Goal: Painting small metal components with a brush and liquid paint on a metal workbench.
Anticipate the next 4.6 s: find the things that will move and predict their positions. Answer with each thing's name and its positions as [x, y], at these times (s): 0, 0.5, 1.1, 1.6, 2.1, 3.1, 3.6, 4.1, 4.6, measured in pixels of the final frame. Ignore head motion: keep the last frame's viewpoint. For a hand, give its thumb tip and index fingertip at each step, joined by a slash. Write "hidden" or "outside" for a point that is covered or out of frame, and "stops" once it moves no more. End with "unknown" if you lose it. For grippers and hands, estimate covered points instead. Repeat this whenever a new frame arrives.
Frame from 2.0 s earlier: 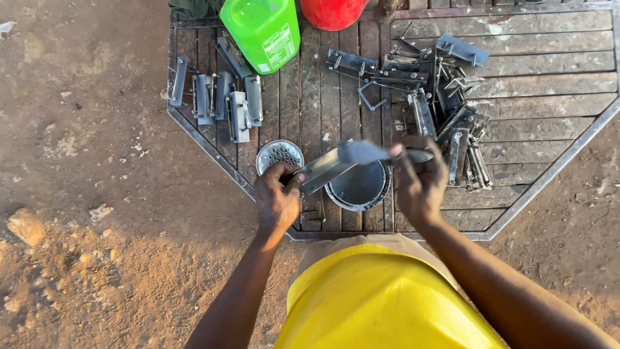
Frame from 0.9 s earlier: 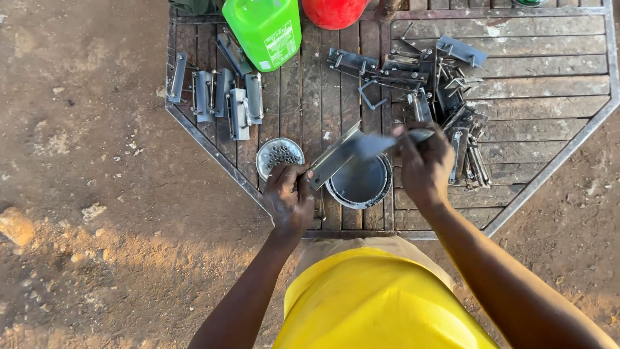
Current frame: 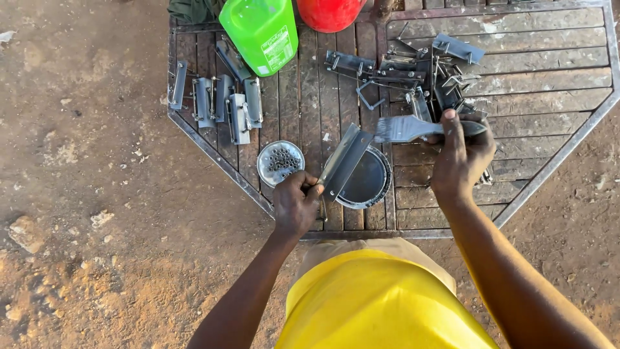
paintbrush with grey handle: [424, 129] [412, 116] [414, 117] [411, 130] [360, 191] [411, 127] [399, 129] [384, 157] [381, 159]
grey metal angle bracket: [344, 163] [347, 164] [349, 169] [347, 170] [342, 144] [341, 143] [331, 149] [310, 163] [269, 174]
left hand: [320, 184]/[316, 182] [323, 185]/[318, 183] [323, 190]/[322, 189] [319, 188]/[316, 189] [320, 174]/[317, 176] [314, 169]/[313, 172] [309, 173]/[307, 175] [294, 191]/[291, 191] [264, 204]/[258, 204]
right hand: [454, 108]/[449, 120] [433, 101]/[430, 113] [431, 99]/[430, 112] [420, 122]/[419, 131] [362, 181]/[371, 192] [425, 127]/[432, 138] [415, 124]/[419, 129] [404, 156]/[404, 163] [409, 173]/[413, 179]

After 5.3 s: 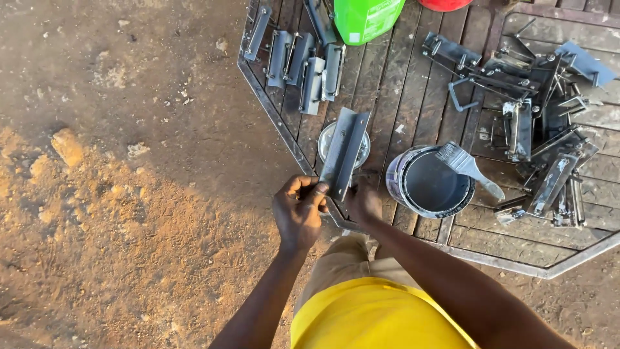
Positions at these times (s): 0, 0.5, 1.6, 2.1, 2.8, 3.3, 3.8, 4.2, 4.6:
paintbrush with grey handle: [470, 170] [470, 170] [470, 170] [470, 170] [470, 170] [470, 170] [472, 169] [473, 188] [451, 177]
grey metal angle bracket: [344, 153] [330, 123] [391, 138] [382, 192] [379, 133] [387, 146] [375, 163] [388, 172] [401, 179]
pair of long clamp bolts: hidden [417, 148] [400, 149] hidden hidden hidden hidden hidden hidden
left hand: [326, 182]/[324, 183] [339, 180]/[351, 167] [371, 190]/[387, 185] [360, 193]/[359, 195] [377, 156]/[375, 162] [387, 155]/[383, 164] [368, 168]/[361, 176] [379, 175]/[373, 183] [392, 185]/[385, 191]
right hand: [346, 191]/[351, 187] [449, 154]/[438, 155] [423, 148]/[427, 161] [385, 165]/[393, 165] [388, 141]/[393, 142] [373, 182]/[379, 174] [477, 178]/[502, 180] [475, 192]/[481, 184] [449, 179]/[452, 174]

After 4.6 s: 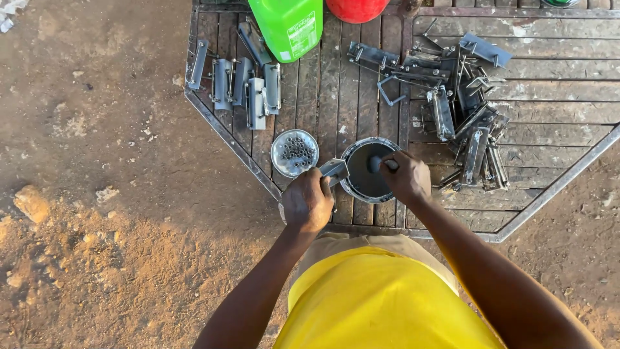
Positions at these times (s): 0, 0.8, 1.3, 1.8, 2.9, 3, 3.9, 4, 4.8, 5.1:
paintbrush with grey handle: [384, 164] [388, 172] [405, 178] [409, 160] [383, 153] [404, 145] [390, 162] [380, 166] [400, 125] [414, 114]
grey metal angle bracket: [332, 172] [334, 176] [336, 165] [342, 159] [334, 157] [335, 156] [344, 145] stops
left hand: [326, 178]/[321, 184] [326, 179]/[323, 183] [329, 174]/[325, 176] [335, 178]/[334, 174] [339, 172]/[338, 165] [338, 172]/[337, 167] [340, 165]/[337, 162] [343, 163]/[340, 163] [337, 152]/[335, 154] [334, 152]/[331, 153]
right hand: [382, 166]/[384, 160] [391, 180]/[390, 176] [411, 175]/[407, 176] [413, 152]/[410, 157] [382, 145]/[385, 147] [406, 137]/[408, 136] [388, 153]/[391, 160] [372, 160]/[378, 165] [400, 122]/[400, 129] [422, 115]/[422, 117]

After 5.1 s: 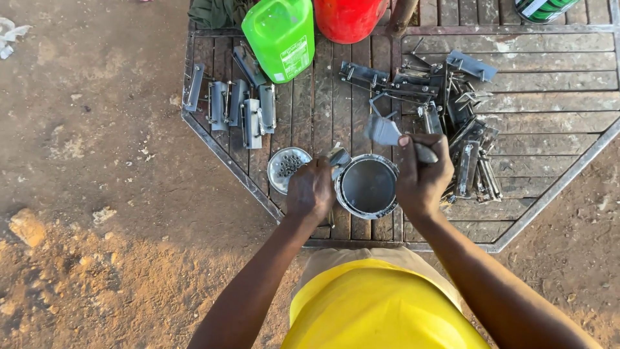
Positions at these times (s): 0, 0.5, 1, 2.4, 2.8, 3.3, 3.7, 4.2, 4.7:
paintbrush with grey handle: [400, 141] [370, 183] [397, 162] [385, 154] [361, 165] [402, 140] [398, 148] [395, 154] [399, 146]
grey metal angle bracket: [337, 160] [335, 149] [346, 155] [331, 164] [334, 165] [325, 160] [326, 160] [311, 174] [310, 164]
pair of long clamp bolts: hidden hidden hidden hidden hidden hidden hidden [300, 169] [288, 166]
left hand: [328, 172]/[325, 173] [334, 158]/[326, 164] [340, 164]/[336, 165] [322, 167]/[317, 168] [327, 172]/[320, 159] [318, 171]/[316, 158] [315, 160]/[307, 160] [308, 159]/[303, 163] [292, 135]/[292, 143]
right hand: [410, 137]/[410, 139] [374, 180]/[379, 184] [403, 151]/[406, 159] [391, 147]/[398, 149] [366, 167]/[373, 166] [412, 122]/[418, 130] [416, 137]/[417, 143] [410, 146]/[409, 152] [427, 147]/[428, 143]

